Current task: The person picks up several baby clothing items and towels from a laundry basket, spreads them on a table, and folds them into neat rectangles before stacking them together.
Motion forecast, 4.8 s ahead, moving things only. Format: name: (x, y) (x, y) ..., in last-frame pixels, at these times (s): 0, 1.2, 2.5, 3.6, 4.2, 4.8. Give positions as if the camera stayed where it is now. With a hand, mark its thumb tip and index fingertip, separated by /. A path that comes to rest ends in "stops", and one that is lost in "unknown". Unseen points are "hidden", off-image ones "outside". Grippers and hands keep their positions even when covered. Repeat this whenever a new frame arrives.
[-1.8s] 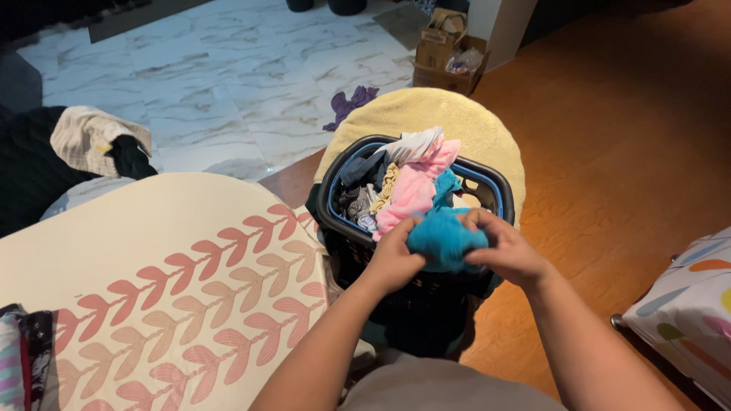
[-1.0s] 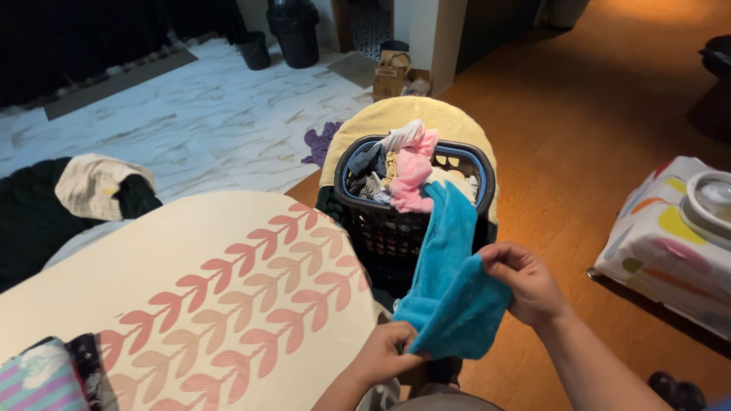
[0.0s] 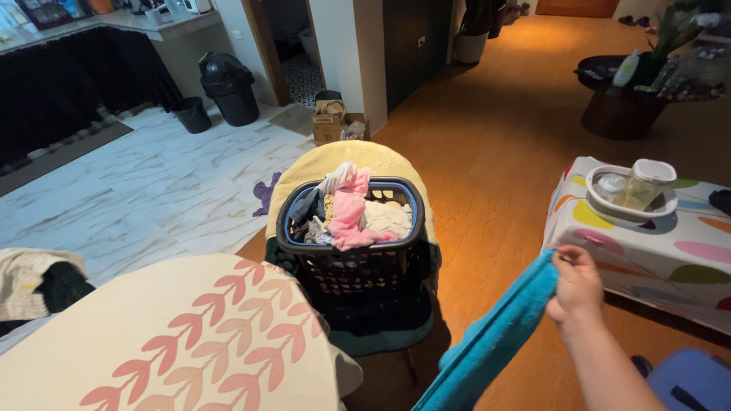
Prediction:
small turquoise towel: (485, 345) (428, 347) (417, 392) outside outside (22, 387)
left hand: outside/(405, 410) (372, 371)/(367, 358) (407, 342)/(404, 341) (312, 399)/(311, 385) outside outside
right hand: (555, 254)/(563, 251) (473, 316)/(467, 319) (415, 342)/(411, 338) (350, 399)/(345, 390) (314, 357)/(311, 337) (171, 236)/(158, 233)

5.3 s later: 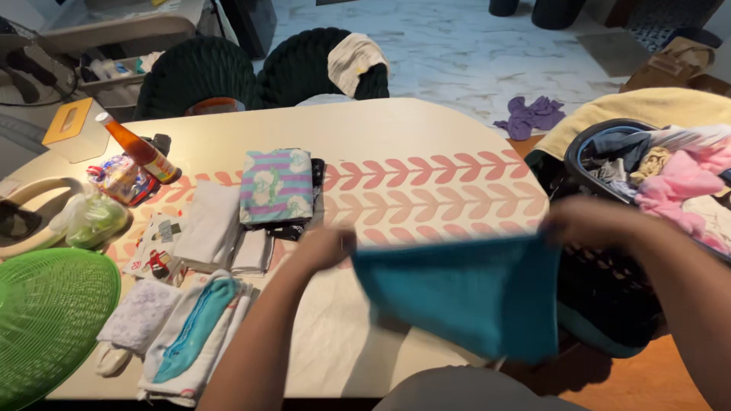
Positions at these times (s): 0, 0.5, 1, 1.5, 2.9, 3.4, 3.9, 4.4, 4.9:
small turquoise towel: (463, 291) (432, 179) (416, 254) (401, 226) (426, 238) (448, 180) (433, 259) (413, 234) (404, 241)
left hand: (347, 246)/(349, 246) (348, 243)/(346, 234) (351, 313)/(350, 304) (338, 241)/(336, 238) (420, 227)/(421, 223) (402, 210)/(399, 186) (414, 294)/(419, 283) (391, 253)/(388, 254) (377, 259)/(380, 262)
right hand: (548, 243)/(542, 236) (551, 210)/(537, 199) (520, 259)/(506, 254) (457, 208)/(453, 195) (450, 259)/(440, 270) (459, 198)/(457, 185) (470, 273)/(454, 260) (434, 222)/(444, 229) (419, 236)/(411, 242)

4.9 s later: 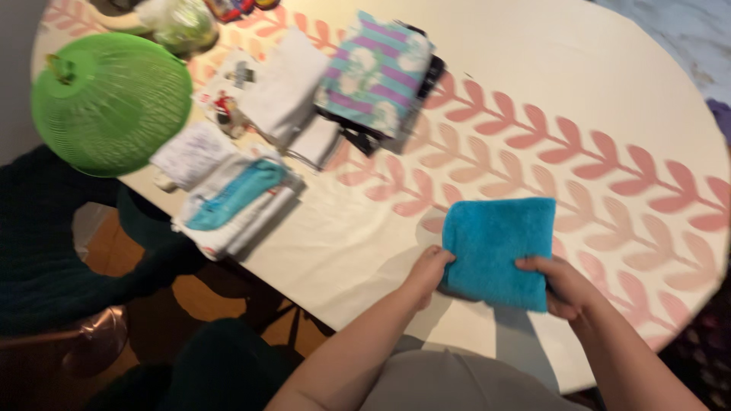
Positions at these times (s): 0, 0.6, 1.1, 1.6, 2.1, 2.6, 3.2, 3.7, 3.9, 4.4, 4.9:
small turquoise towel: (498, 249) (412, 123) (401, 94) (372, 96) stops
left hand: (455, 251)/(457, 252) (351, 114)/(342, 88) (385, 118)/(387, 90) (600, 329)/(626, 309) outside outside outside (588, 402)/(596, 372) (557, 382)/(563, 350) outside outside
right hand: (522, 259)/(506, 254) (410, 127)/(439, 106) (431, 150)/(469, 134) (649, 368)/(667, 360) outside outside outside outside outside outside outside

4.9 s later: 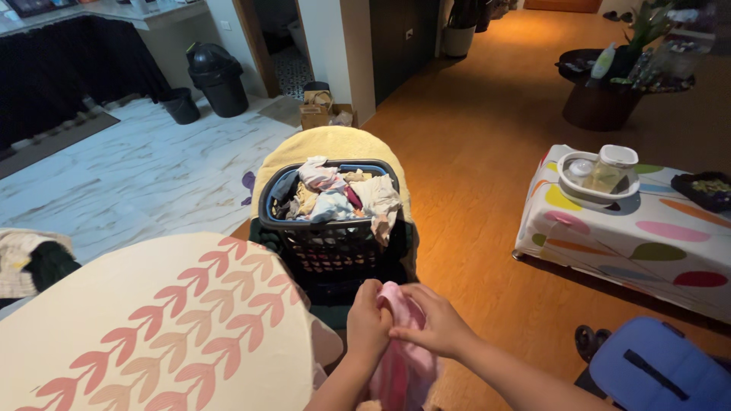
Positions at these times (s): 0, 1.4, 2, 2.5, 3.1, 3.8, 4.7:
pink hooded baby towel: (402, 354) (435, 323) (426, 320) (418, 332) (410, 346) (401, 316) (374, 339)
left hand: (380, 302)/(379, 289) (302, 361)/(302, 364) (325, 295)/(320, 281) (339, 294)/(332, 277) (354, 293)/(346, 273) (327, 312)/(328, 298) (303, 271)/(314, 275)
right hand: (395, 334)/(403, 295) (588, 204)/(580, 207) (504, 240)/(507, 241) (465, 251)/(465, 252) (456, 258)/(451, 250) (481, 267)/(474, 260) (447, 365)/(453, 348)

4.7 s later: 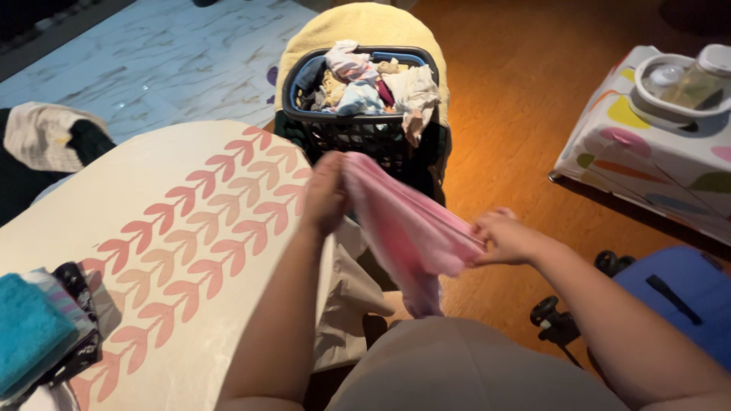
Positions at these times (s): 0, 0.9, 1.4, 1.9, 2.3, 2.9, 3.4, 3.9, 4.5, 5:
pink hooded baby towel: (405, 228) (401, 247) (424, 263) (437, 267) (442, 264) (452, 263) (446, 233) (444, 220) (453, 207) (414, 231)
left hand: (338, 159)/(349, 165) (407, 209)/(405, 210) (397, 226)/(396, 221) (420, 257)/(415, 239) (418, 240)/(410, 227) (422, 236)/(418, 229) (424, 217)/(420, 211) (419, 255)/(416, 251) (405, 257)/(401, 253) (403, 218)/(388, 197)
right hand: (472, 268)/(482, 255) (410, 215)/(400, 191) (403, 215)/(412, 215) (406, 215)/(408, 217) (416, 230)/(415, 226) (417, 217)/(418, 218) (420, 185)/(419, 187) (428, 172)/(424, 174) (457, 135)/(451, 137) (432, 195)/(412, 171)

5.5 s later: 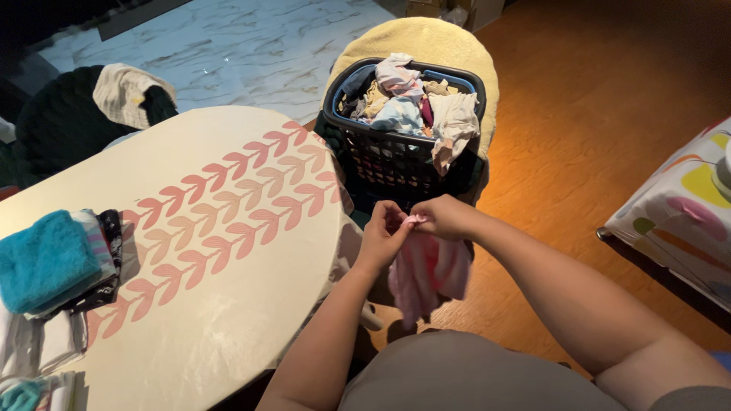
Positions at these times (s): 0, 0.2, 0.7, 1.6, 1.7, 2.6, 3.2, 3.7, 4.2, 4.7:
pink hooded baby towel: (428, 268) (444, 253) (434, 238) (443, 208) (443, 198) (243, 259) (145, 188) (201, 219) (187, 216) (190, 209)
left hand: (411, 223)/(399, 211) (408, 232)/(403, 225) (402, 244)/(404, 239) (373, 257)/(369, 254) (348, 248)/(347, 247) outside outside outside/(179, 407) (198, 337)/(188, 340) (212, 322)/(203, 316)
right hand: (413, 229)/(412, 218) (419, 216)/(417, 207) (424, 195)/(419, 194) (459, 126)/(452, 126) (469, 109)/(463, 110) (335, 90)/(332, 73) (291, 97)/(287, 92) (317, 117)/(314, 119) (275, 191)/(268, 189) (268, 203)/(262, 197)

